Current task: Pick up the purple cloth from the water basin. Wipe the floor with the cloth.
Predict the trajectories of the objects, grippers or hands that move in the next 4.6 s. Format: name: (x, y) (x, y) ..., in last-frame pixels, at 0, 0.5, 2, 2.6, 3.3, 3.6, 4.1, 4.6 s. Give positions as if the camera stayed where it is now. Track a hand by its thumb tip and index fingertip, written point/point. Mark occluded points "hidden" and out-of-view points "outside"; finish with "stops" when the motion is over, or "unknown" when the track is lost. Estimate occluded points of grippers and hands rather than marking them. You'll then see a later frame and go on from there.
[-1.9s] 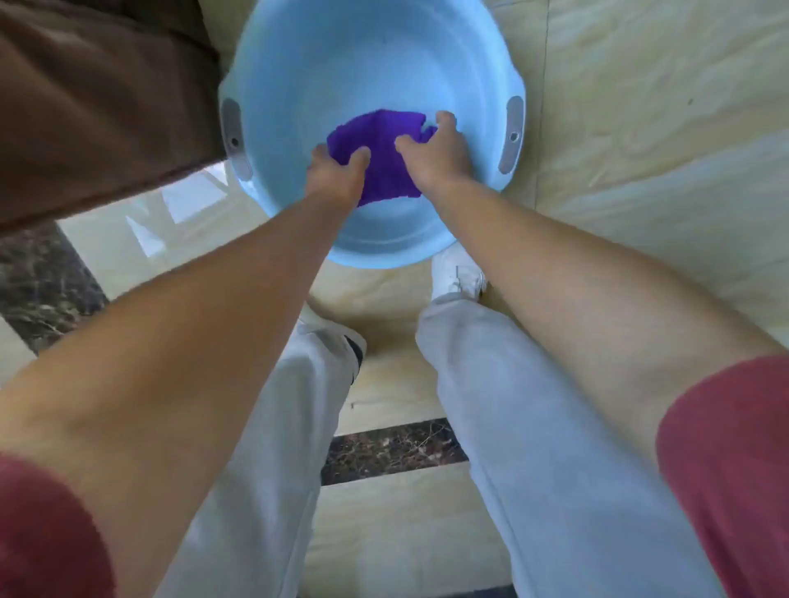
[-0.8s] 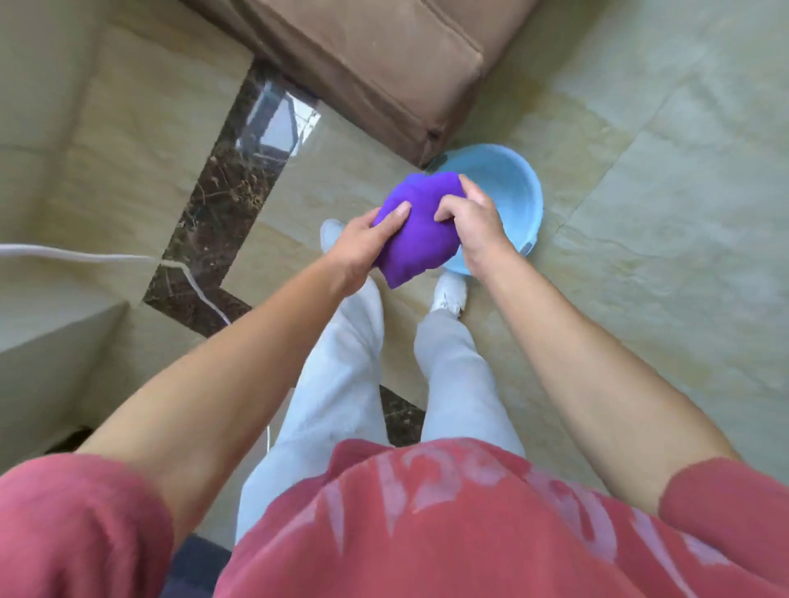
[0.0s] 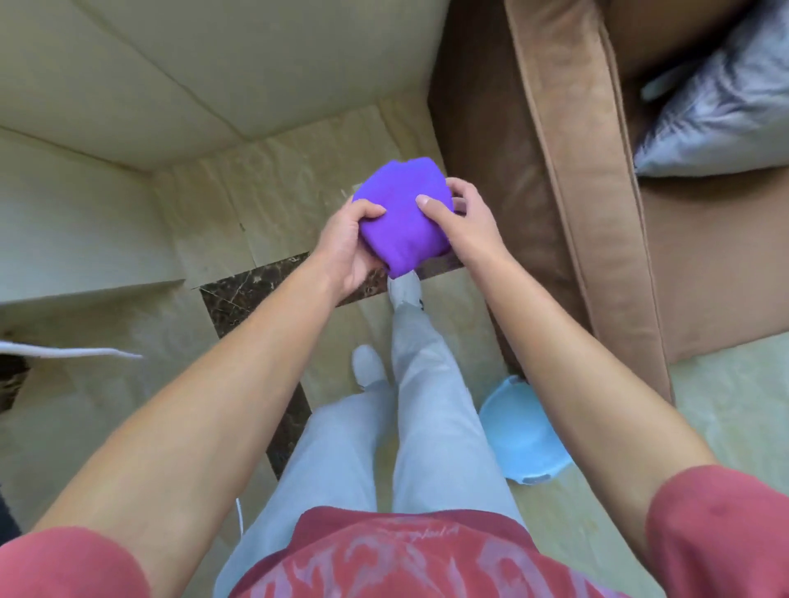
purple cloth: (402, 213) (378, 134) (291, 145) (270, 153) (167, 181) (178, 212) (170, 191) (197, 268)
left hand: (385, 218)/(390, 199) (363, 137)/(354, 126) (295, 230)/(272, 205) (257, 241)/(235, 232) (242, 274)/(199, 280) (238, 283)/(198, 280) (246, 292)/(200, 297) (231, 326)/(194, 326)
right hand: (422, 196)/(436, 184) (383, 128)/(391, 113) (281, 166)/(275, 151) (257, 172)/(250, 158) (166, 200)/(159, 192) (184, 231)/(173, 229) (168, 208)/(158, 194) (191, 279)/(179, 273)

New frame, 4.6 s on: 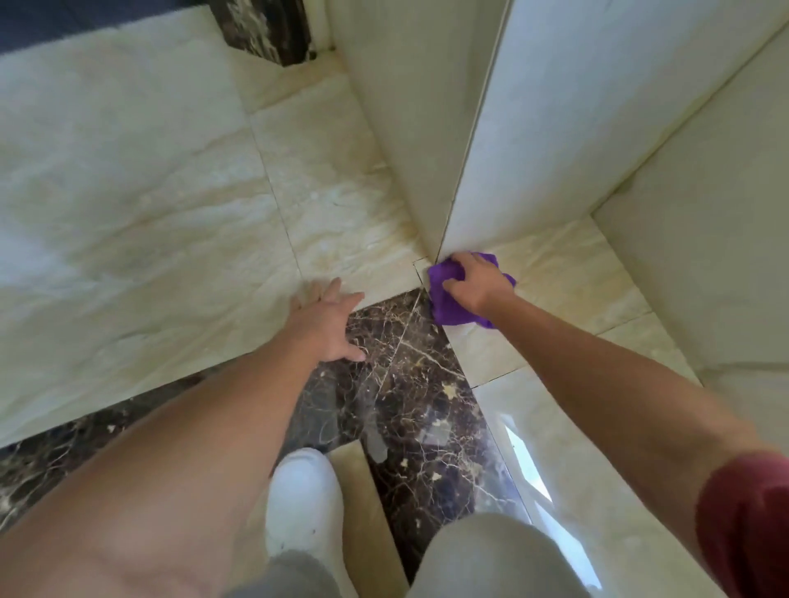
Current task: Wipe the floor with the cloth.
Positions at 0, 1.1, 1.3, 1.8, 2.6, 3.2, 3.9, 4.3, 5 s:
purple cloth: (466, 290) (396, 253) (385, 222) (356, 157) (328, 100) (312, 69) (236, 59) (246, 59) (346, 121)
left hand: (363, 358)/(360, 288) (304, 299)/(291, 259) (299, 269)/(286, 239) (283, 225)/(268, 206) (241, 199)/(216, 179) (224, 174)/(213, 170) (210, 141)/(181, 128) (209, 142)/(181, 129) (192, 139)/(182, 138)
right hand: (447, 282)/(451, 261) (373, 282)/(378, 248) (362, 248)/(368, 216) (336, 182)/(340, 150) (312, 131)/(318, 104) (300, 96)/(297, 71) (231, 87)/(220, 65) (245, 86)/(234, 72) (346, 149)/(339, 126)

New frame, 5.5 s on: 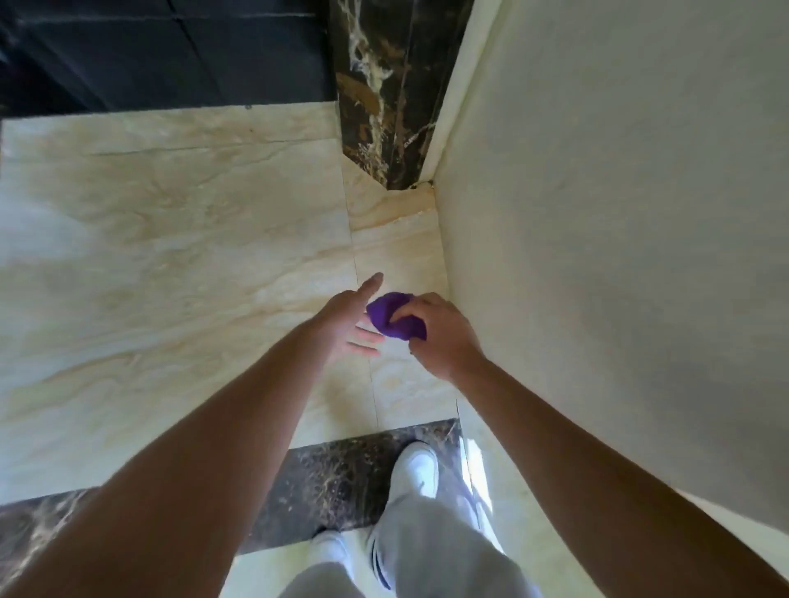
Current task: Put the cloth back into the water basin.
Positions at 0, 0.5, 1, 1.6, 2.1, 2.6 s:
purple cloth: (397, 316) (536, 432) outside hidden outside outside
left hand: (388, 279)/(383, 310) (545, 336)/(517, 387) unknown
right hand: (417, 344)/(390, 321) (529, 569)/(510, 464) unknown

